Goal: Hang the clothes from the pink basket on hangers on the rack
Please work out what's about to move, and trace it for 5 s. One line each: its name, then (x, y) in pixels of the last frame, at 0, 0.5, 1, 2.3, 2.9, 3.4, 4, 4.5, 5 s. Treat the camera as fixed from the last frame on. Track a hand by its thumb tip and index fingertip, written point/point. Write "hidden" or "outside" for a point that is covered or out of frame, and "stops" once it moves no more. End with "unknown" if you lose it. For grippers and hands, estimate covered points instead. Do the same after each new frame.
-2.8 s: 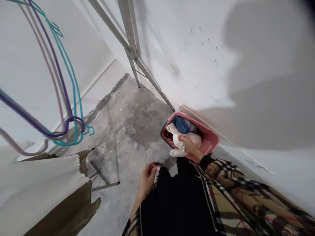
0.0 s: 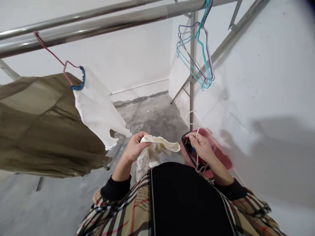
cream lace top: (154, 151) (161, 153) (165, 154) (176, 150) (160, 143) (159, 138) (170, 146) (175, 145) (173, 148)
pale pink hanger: (198, 144) (226, 158) (197, 137) (181, 133) (180, 150) (170, 142) (164, 143) (164, 147) (165, 148)
left hand: (154, 143)/(148, 139) (160, 144)/(154, 142) (166, 149)/(160, 145) (172, 144)/(168, 142) (155, 133)/(152, 134) (169, 145)/(168, 144) (172, 148)/(175, 147) (170, 148)/(172, 147) (167, 149)/(169, 149)
right hand: (190, 135)/(186, 136) (206, 145)/(205, 147) (200, 145)/(199, 152) (189, 141)/(190, 148) (194, 152)/(193, 160) (177, 144)/(177, 152) (182, 142)/(184, 150) (183, 142)/(181, 143) (183, 153)/(184, 151)

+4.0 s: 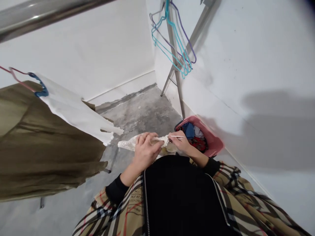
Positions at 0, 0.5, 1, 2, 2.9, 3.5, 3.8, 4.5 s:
cream lace top: (157, 143) (161, 141) (161, 144) (162, 141) (162, 142) (165, 141) (166, 141) (172, 143)
pale pink hanger: (155, 139) (159, 143) (162, 141) (157, 138) (157, 138) (167, 130) (163, 131) (153, 127)
left hand: (159, 145)/(162, 143) (157, 144)/(160, 143) (154, 147)/(156, 146) (147, 145)/(146, 145) (151, 146)/(150, 142) (122, 139)/(120, 136) (144, 139)/(141, 132) (134, 133)/(129, 127)
right hand: (169, 136)/(173, 143) (169, 137)/(168, 138) (174, 145)/(175, 143) (184, 138)/(180, 130) (178, 136)/(174, 137) (192, 132)/(187, 132) (186, 134)/(183, 135) (189, 134)/(184, 136)

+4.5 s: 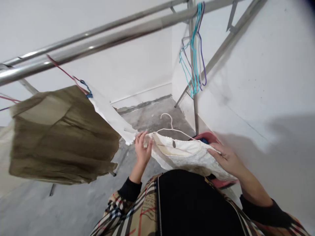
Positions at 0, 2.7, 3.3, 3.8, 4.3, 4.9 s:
cream lace top: (185, 156) (136, 105) stops
pale pink hanger: (175, 136) hidden hidden (122, 70) stops
red and black patterned garment: hidden hidden (207, 148) (217, 133) (194, 135) (176, 131)
left hand: (151, 139)/(147, 133) (179, 155)/(176, 157) (200, 154)/(197, 146) (192, 138)/(192, 132) (170, 128)/(169, 131) (136, 112)/(142, 114)

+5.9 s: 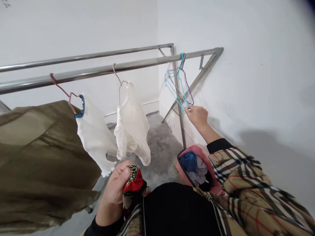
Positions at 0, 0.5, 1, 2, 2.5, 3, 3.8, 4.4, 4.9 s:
red and black patterned garment: (134, 184) (144, 178) (152, 171) (165, 159) (170, 168) (176, 166) (182, 165) (182, 167) (169, 166)
turquoise hanger: (178, 87) (177, 90) (168, 114) (175, 143) (190, 152) (206, 147) (198, 150) (196, 148) (210, 163)
left hand: (129, 167)/(132, 176) (140, 163)/(139, 172) (149, 146)/(150, 140) (157, 139)/(156, 142) (172, 146)/(172, 155) (173, 145)/(174, 144) (178, 162)/(174, 159) (176, 156)/(176, 159) (166, 150)/(165, 149)
right hand: (186, 108)/(188, 110) (187, 102)/(184, 107) (197, 140)/(193, 144) (199, 181)/(195, 188) (196, 181)/(194, 175) (195, 159)/(196, 160) (189, 154)/(192, 157) (189, 155)/(194, 157) (216, 161)/(222, 175)

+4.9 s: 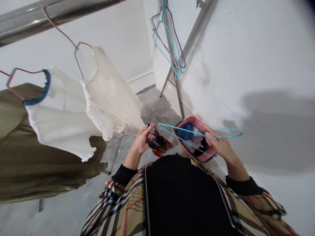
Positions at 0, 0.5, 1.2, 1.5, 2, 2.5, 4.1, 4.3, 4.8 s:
red and black patterned garment: (157, 141) (149, 136) (163, 141) (161, 144) (163, 141) (168, 141) (156, 136) (156, 136) (158, 140)
turquoise hanger: (197, 136) (171, 134) (168, 129) (175, 130) (161, 131) (155, 135) (142, 126) stops
left hand: (154, 126)/(154, 125) (170, 139)/(173, 136) (159, 133)/(162, 128) (164, 135)/(168, 130) (152, 136)/(155, 131) (147, 142)/(149, 139) (133, 132)/(134, 129) stops
right hand: (206, 133)/(210, 145) (170, 136)/(178, 143) (182, 132)/(183, 134) (166, 140)/(166, 137) (181, 133)/(178, 129) (191, 127)/(187, 126) (180, 121)/(175, 120) (181, 120)/(175, 120) (182, 117)/(180, 120)

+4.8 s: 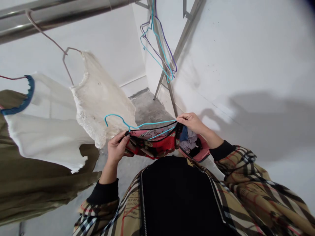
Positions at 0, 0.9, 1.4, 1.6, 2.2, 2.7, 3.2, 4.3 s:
red and black patterned garment: (154, 143) (151, 140) (133, 145) (133, 146) (148, 145) (153, 140) (151, 137) (156, 137)
turquoise hanger: (138, 130) (137, 134) (131, 119) (135, 120) (134, 130) (142, 130) (144, 129) (162, 113)
left hand: (128, 135)/(128, 132) (129, 139)/(129, 138) (129, 130)/(128, 128) (131, 132)/(131, 129) (128, 139)/(131, 136) (134, 138)/(135, 134) (138, 137)/(140, 133) (116, 134)/(116, 129)
right hand: (176, 119)/(175, 122) (173, 110)/(172, 112) (167, 127)/(165, 129) (155, 138)/(153, 138) (167, 127)/(166, 128) (176, 116)/(174, 115) (168, 120)/(162, 119) (184, 114)/(181, 112)

